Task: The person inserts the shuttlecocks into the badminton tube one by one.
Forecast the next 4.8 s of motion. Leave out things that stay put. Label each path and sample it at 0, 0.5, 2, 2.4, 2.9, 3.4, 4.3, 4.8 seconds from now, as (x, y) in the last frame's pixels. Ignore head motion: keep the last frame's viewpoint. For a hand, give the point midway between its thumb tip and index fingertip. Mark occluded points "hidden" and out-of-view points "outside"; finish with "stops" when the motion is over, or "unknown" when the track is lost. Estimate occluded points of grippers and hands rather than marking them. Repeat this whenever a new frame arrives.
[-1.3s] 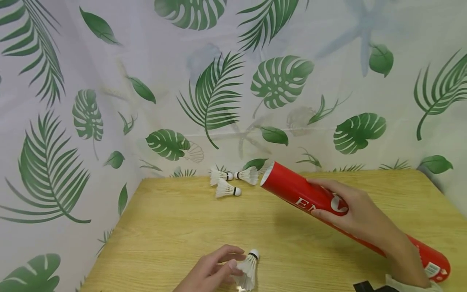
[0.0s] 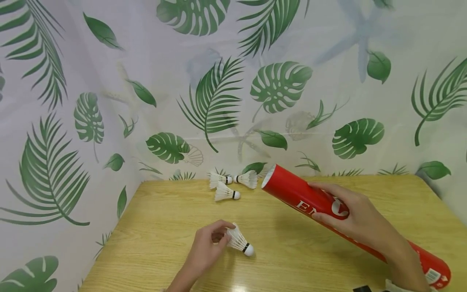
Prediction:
red badminton tube: (351, 225) (352, 225) (344, 224) (340, 226) (342, 226) (345, 225) (352, 227) (349, 222)
white feather shuttlecock: (239, 241) (233, 209) (246, 174) (253, 180) (258, 178) hidden hidden hidden
left hand: (241, 224) (234, 198) (246, 169) (255, 176) (263, 179) (270, 179) (240, 171) (227, 177)
right hand: (311, 195) (311, 195) (304, 197) (299, 198) (301, 199) (303, 199) (308, 196) (309, 194)

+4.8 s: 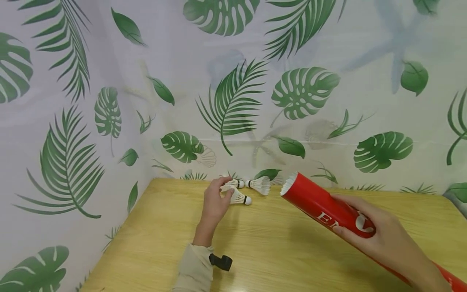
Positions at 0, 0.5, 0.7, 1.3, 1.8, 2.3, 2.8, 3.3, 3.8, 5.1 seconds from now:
red badminton tube: (373, 242) (378, 243) (380, 244) (382, 244) (381, 244) (380, 250) (374, 251) (374, 251) (372, 251) (370, 248)
white feather shuttlecock: (239, 198) (241, 198) (242, 199) (242, 197) (244, 185) (257, 178) (259, 180) (268, 183) (276, 185) (285, 188)
left hand: (239, 181) (243, 190) (244, 191) (244, 189) (244, 179) (250, 173) (254, 176) (261, 178) (268, 180) (284, 187)

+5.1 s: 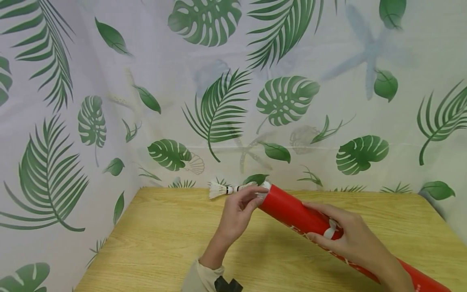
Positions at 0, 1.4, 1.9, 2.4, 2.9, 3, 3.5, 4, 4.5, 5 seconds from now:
red badminton tube: (352, 247) (353, 247) (359, 246) (362, 246) (364, 246) (365, 246) (365, 246) (364, 246) (363, 245) (354, 246)
white feather shuttlecock: (220, 190) (220, 190) (220, 190) (220, 190) (223, 190) (223, 190) (225, 195) (225, 188) (225, 179) (232, 178)
left hand: (270, 191) (269, 190) (242, 183) (224, 183) (227, 187) (228, 188) (228, 190) (224, 184) (225, 175) (230, 173)
right hand: (306, 213) (309, 213) (317, 209) (320, 209) (321, 209) (322, 209) (322, 209) (321, 209) (318, 208) (312, 207)

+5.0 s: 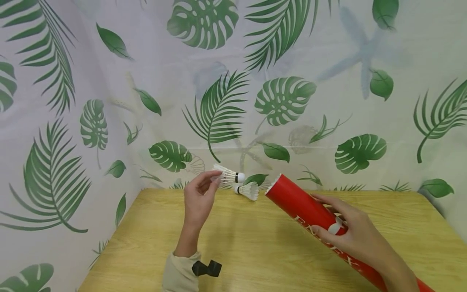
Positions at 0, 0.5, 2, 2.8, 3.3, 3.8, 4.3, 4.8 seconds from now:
white feather shuttlecock: (229, 176) (243, 180) (261, 190) (260, 190) hidden hidden hidden hidden
left hand: (230, 173) (241, 178) (266, 190) (267, 192) (269, 190) (269, 191) (263, 187) (263, 189)
right hand: (311, 205) (310, 207) (304, 212) (302, 214) (302, 215) (302, 216) (308, 212) (316, 210)

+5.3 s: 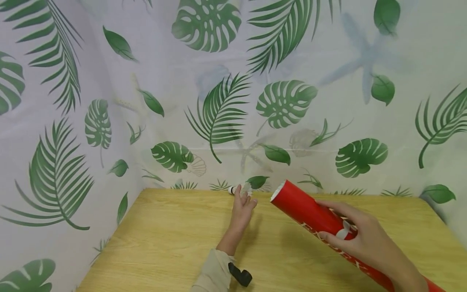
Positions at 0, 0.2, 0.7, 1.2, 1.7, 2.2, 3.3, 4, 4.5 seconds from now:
red badminton tube: (359, 248) (359, 249) (358, 248) (360, 248) (359, 248) (359, 247) (353, 246) (351, 244) (349, 243)
white feather shuttlecock: (242, 191) (230, 191) (215, 189) (203, 192) (197, 195) (196, 191) (214, 180) (234, 184) (250, 190)
left hand: (253, 187) (244, 189) (223, 193) (205, 197) (195, 193) (202, 186) (219, 174) (237, 180) (253, 187)
right hand: (318, 211) (317, 211) (317, 212) (317, 212) (316, 213) (316, 213) (310, 213) stops

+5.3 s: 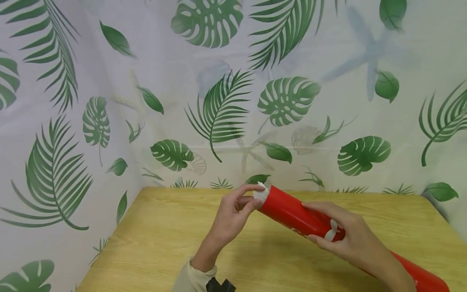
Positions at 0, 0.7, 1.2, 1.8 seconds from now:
left hand: (267, 191) (272, 192) (273, 192) (255, 191)

